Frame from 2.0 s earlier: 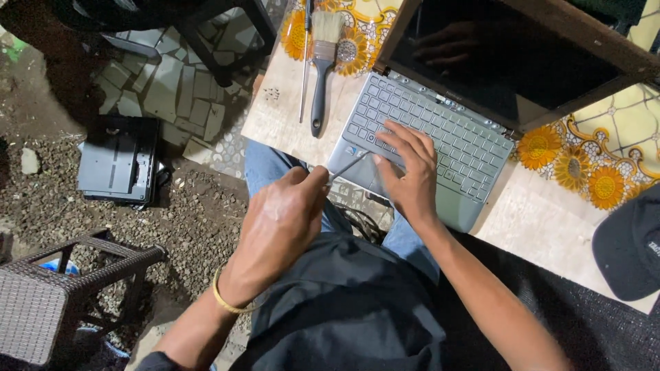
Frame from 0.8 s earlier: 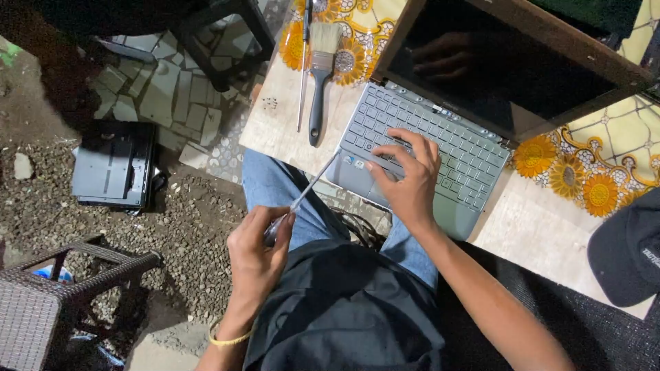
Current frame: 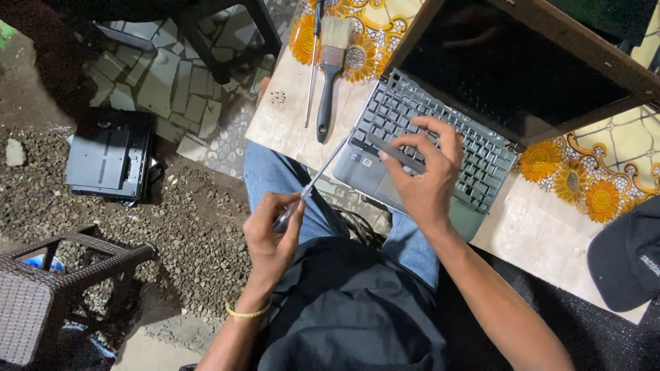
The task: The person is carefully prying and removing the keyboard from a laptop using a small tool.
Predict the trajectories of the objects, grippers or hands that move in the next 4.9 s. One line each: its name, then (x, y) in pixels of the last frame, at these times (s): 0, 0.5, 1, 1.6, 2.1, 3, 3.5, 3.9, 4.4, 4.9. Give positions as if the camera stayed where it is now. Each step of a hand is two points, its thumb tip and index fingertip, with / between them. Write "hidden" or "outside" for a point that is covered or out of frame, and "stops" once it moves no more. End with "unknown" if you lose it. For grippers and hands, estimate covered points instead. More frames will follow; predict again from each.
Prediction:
clear-handled flathead screwdriver: (307, 191) (303, 192) (315, 184) (351, 207) (361, 184) (341, 213) (325, 183) (339, 141) (345, 120) (338, 106)
gray keyboard bezel grid: (435, 139) (464, 133) (535, 145) (606, 157) stops
left hand: (302, 201)/(301, 196) (298, 201)/(295, 200) (304, 193)/(303, 187) (339, 220)/(344, 213) (349, 195)/(342, 199) (340, 222)/(342, 216) (331, 189)/(331, 178) (348, 162)/(340, 149) (360, 144)/(353, 142) (356, 126)/(350, 130)
right hand: (386, 149)/(395, 148) (514, 155)/(527, 148) unknown

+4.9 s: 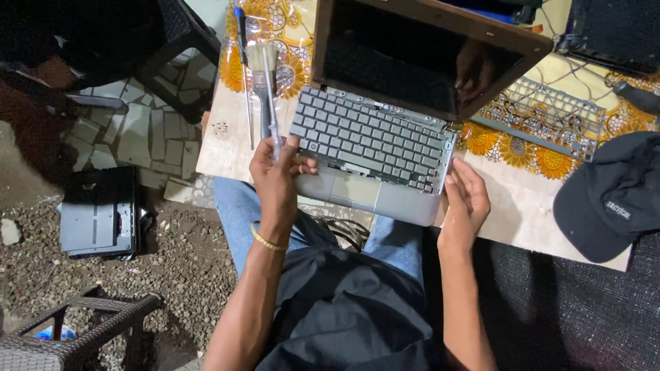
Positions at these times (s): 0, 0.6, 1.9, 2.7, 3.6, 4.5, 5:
clear-handled flathead screwdriver: (273, 124) (270, 130) (272, 138) (281, 156) (280, 206) (288, 127) (281, 129)
gray laptop keyboard: (368, 137) (375, 142) (385, 151) (368, 205) (365, 242) (387, 155) (380, 154)
left hand: (295, 138)/(291, 144) (302, 149)/(297, 151) (297, 162)/(289, 157) (303, 190)/(299, 185) (296, 234)/(292, 234) (303, 155)/(300, 144) (296, 157)/(294, 140)
right hand: (446, 177)/(459, 161) (448, 178)/(462, 164) (447, 190)/(458, 163) (438, 214)/(438, 220) (435, 260)/(434, 257) (455, 153)/(457, 146) (450, 147)/(454, 141)

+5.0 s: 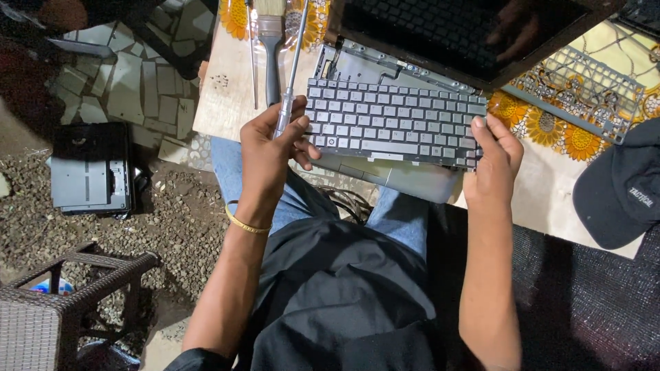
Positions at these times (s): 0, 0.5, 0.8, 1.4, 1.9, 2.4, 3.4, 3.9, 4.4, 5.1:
clear-handled flathead screwdriver: (290, 88) (284, 79) (289, 67) (298, 92) (304, 115) (310, 87) (323, 88) (283, 75) (351, 96) (397, 113)
gray laptop keyboard: (395, 123) (410, 107) (425, 100) (392, 141) (385, 156) (397, 123) (402, 108) (394, 108) stops
left hand: (305, 120)/(303, 101) (310, 115)/(303, 88) (321, 100)/(312, 80) (310, 132)/(309, 107) (309, 153)/(307, 127) (317, 126)/(318, 103) (317, 128)/(326, 102) (293, 119)/(298, 94) (329, 129)/(346, 100) (367, 125)/(387, 105)
right hand: (476, 120)/(479, 113) (494, 124)/(502, 117) (505, 131)/(517, 136) (464, 161)/(475, 147) (451, 174)/(471, 159) (468, 140)/(484, 128) (469, 128)/(493, 100) (464, 129)/(486, 99) (461, 130)/(471, 106) (460, 131)/(477, 110)

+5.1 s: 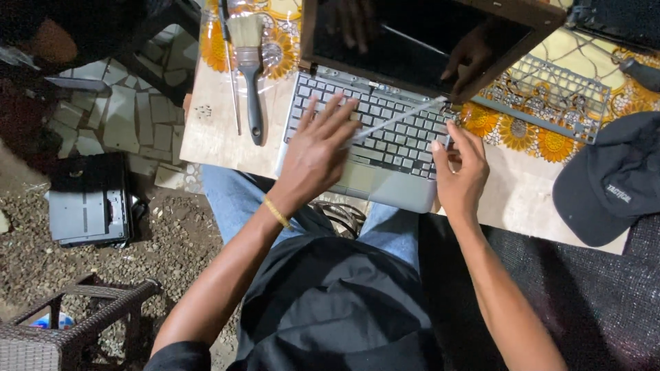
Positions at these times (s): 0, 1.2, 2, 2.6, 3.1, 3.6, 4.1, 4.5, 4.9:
clear-handled flathead screwdriver: (373, 130) (386, 120) (292, 80) (294, 75) (284, 87) (284, 88) (287, 94) (290, 99) (306, 117)
gray laptop keyboard: (369, 126) (369, 126) (363, 124) (370, 129) (366, 139) (366, 147) (372, 127) stops
left hand: (346, 143)/(363, 123) (359, 135)/(372, 115) (294, 117)/(291, 92) (296, 117)/(297, 95) (292, 124)/(296, 104) (292, 127)/(293, 112) (296, 129)/(292, 108) (297, 135)/(294, 112) (301, 146)/(302, 120)
right hand: (436, 143)/(450, 122) (388, 127)/(393, 104) (389, 119)/(391, 103) (396, 109)/(393, 92) (399, 187)/(414, 145) (403, 189)/(414, 158) (406, 173)/(419, 144) (405, 174)/(418, 139) (407, 168)/(417, 138)

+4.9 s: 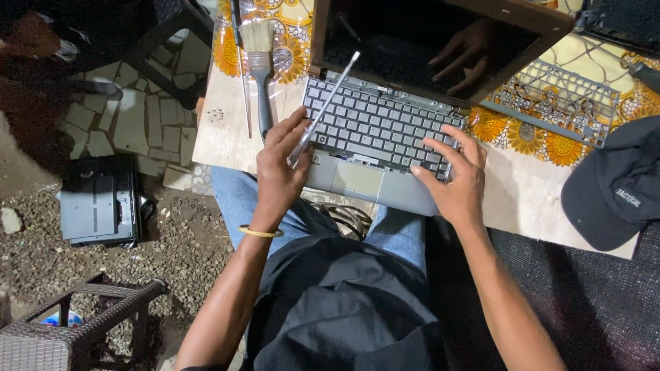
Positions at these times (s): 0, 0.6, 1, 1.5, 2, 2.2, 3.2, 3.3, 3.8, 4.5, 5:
clear-handled flathead screwdriver: (317, 120) (326, 120) (321, 122) (319, 121) (313, 111) (311, 113) (323, 124) (323, 124) (320, 119) (320, 120) (342, 123)
left hand: (311, 148)/(313, 122) (322, 141)/(321, 127) (319, 142)/(318, 128) (318, 142)/(316, 129) (315, 137)/(310, 122) (312, 138)/(308, 122) (316, 148)/(316, 130) (315, 147)/(316, 129) (312, 143)/(313, 123) (314, 142)/(314, 123) (330, 147)/(332, 127)
right hand: (415, 170)/(426, 140) (398, 141)/(412, 109) (393, 149)/(414, 109) (402, 139)/(417, 102) (400, 139)/(409, 102) (403, 142)/(412, 105) (397, 137)/(404, 99) (398, 138)/(403, 98) (406, 111)/(397, 93) (403, 118)/(400, 96) (398, 141)/(404, 112)

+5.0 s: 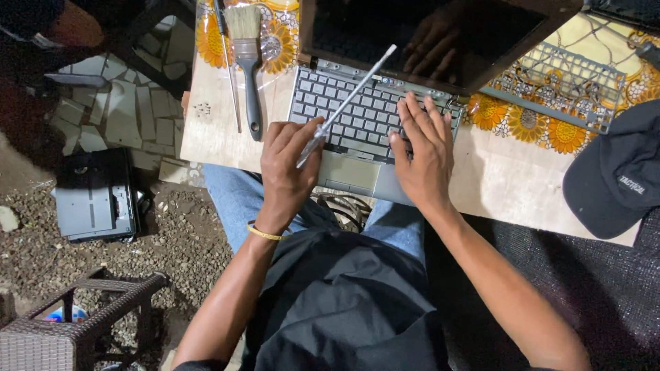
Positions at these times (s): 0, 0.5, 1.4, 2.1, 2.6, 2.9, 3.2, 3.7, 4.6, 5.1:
clear-handled flathead screwdriver: (334, 116) (355, 112) (386, 112) (392, 111) (258, 175) (237, 185) (224, 182) (226, 108) (272, 69) (272, 69)
gray keyboard bezel grid: (555, 85) (555, 85) (555, 85) (555, 85) (555, 85) (555, 85) (553, 78) (566, 66) (399, 115) (381, 119)
left hand: (323, 142)/(324, 122) (340, 125)/(348, 101) (357, 118)/(373, 98) (369, 124)/(381, 102) (270, 192)/(269, 180) (250, 199)/(253, 187) (239, 194)/(240, 183) (233, 129)/(222, 114) (301, 114)/(298, 97) (295, 120)/(292, 103)
right hand: (394, 133)/(400, 103) (422, 129)/(428, 108) (409, 124)/(416, 109) (413, 122)/(417, 103) (540, 104)/(575, 76) (527, 107)/(539, 93) (576, 87)/(600, 79) (592, 73)/(635, 68) (463, 125)/(476, 113) (452, 134)/(458, 117)

